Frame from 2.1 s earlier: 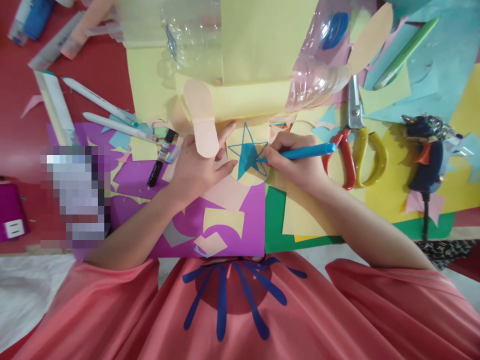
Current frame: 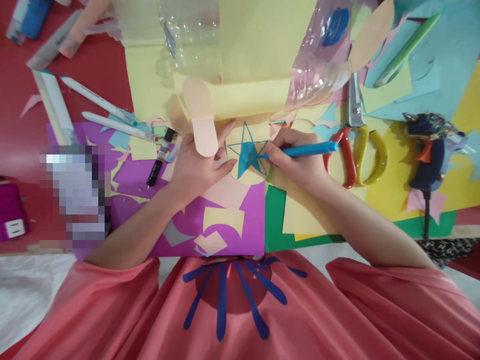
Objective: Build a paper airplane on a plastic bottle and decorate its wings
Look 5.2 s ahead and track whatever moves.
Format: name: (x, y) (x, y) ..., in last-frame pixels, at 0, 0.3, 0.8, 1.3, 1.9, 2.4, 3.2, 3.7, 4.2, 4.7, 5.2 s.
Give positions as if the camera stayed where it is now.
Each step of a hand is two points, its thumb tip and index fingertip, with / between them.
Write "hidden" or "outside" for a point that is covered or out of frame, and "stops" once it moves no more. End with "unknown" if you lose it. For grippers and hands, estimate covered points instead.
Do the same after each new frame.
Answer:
blue marker pen: (301, 151) (302, 151) (311, 146) (303, 150) (305, 148) (302, 150) (303, 150) (304, 149) (319, 140) (302, 137) (300, 139)
right hand: (262, 148)/(277, 160) (266, 156)/(278, 164) (267, 146)/(283, 159) (265, 149)/(278, 160) (268, 157)/(286, 163) (268, 156)/(283, 163) (268, 157)/(286, 163) (269, 157)/(286, 165) (273, 133)/(282, 151) (262, 132)/(275, 142) (262, 137)/(276, 146)

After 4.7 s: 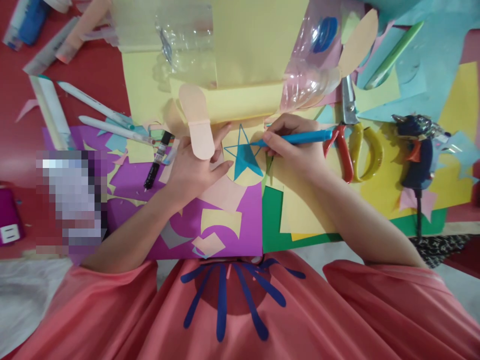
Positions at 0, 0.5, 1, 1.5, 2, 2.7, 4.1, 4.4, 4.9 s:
right hand: (257, 135)/(270, 144) (257, 140)/(271, 148) (262, 141)/(275, 150) (258, 139)/(272, 147) (262, 134)/(276, 146) (265, 137)/(279, 149) (265, 138)/(279, 150) (270, 133)/(283, 146) (268, 129)/(270, 141)

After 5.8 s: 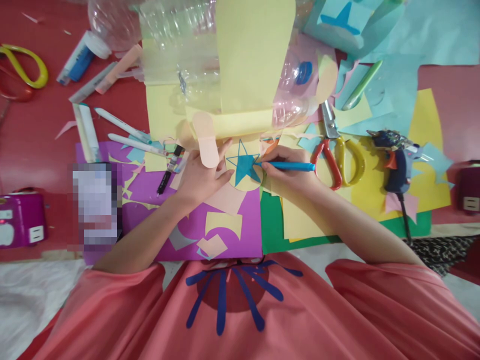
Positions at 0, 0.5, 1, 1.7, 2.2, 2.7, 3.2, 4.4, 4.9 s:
blue marker pen: (287, 166) (290, 160) (284, 161) (286, 161) (290, 162) (287, 162) (285, 161) (290, 160) (295, 158)
right hand: (261, 165)/(262, 168) (267, 157)/(268, 160) (262, 160)/(261, 159) (262, 160)/(261, 162) (263, 162)/(264, 164) (263, 160)/(263, 162) (262, 160)/(263, 161) (266, 158)/(267, 159) (268, 155)/(269, 159)

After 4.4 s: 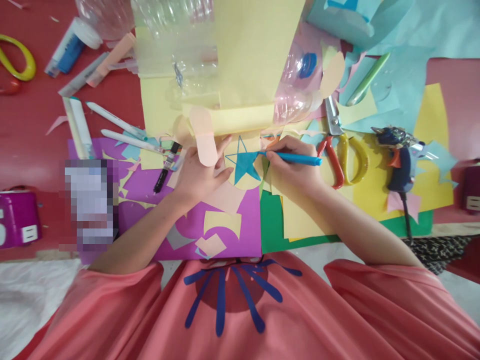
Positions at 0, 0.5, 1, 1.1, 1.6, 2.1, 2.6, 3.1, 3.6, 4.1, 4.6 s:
blue marker pen: (291, 158) (296, 156) (291, 154) (286, 154) (262, 164) (261, 164) (263, 164) stops
left hand: (226, 167)/(229, 139) (228, 167)/(230, 138) (235, 170)/(233, 138) (236, 171)/(232, 138) (232, 173)/(232, 142) stops
right hand: (266, 155)/(267, 157) (269, 153)/(269, 157) (264, 153)/(266, 151) (262, 155)/(261, 150) (246, 167)/(246, 164) (246, 167)/(243, 164) (247, 166)/(245, 165) (248, 166)/(246, 165) (250, 165)/(248, 165) stops

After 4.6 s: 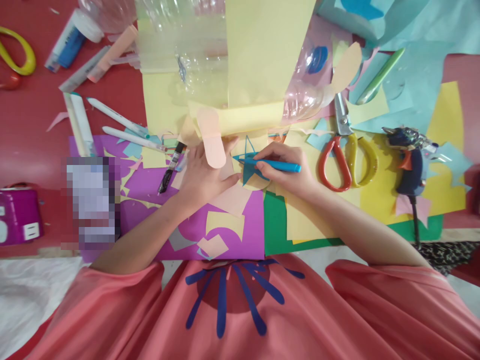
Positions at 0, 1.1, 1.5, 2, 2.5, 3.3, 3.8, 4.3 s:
blue marker pen: (271, 164) (273, 163) (274, 162) (275, 165) (277, 161) (278, 161) (286, 156) (283, 144)
right hand: (255, 164)/(255, 165) (256, 163)/(258, 164) (259, 163)/(260, 163) (258, 164)/(262, 168) (262, 161)/(264, 163) (263, 161)/(265, 165) (266, 153)/(271, 157) (263, 143)/(267, 143)

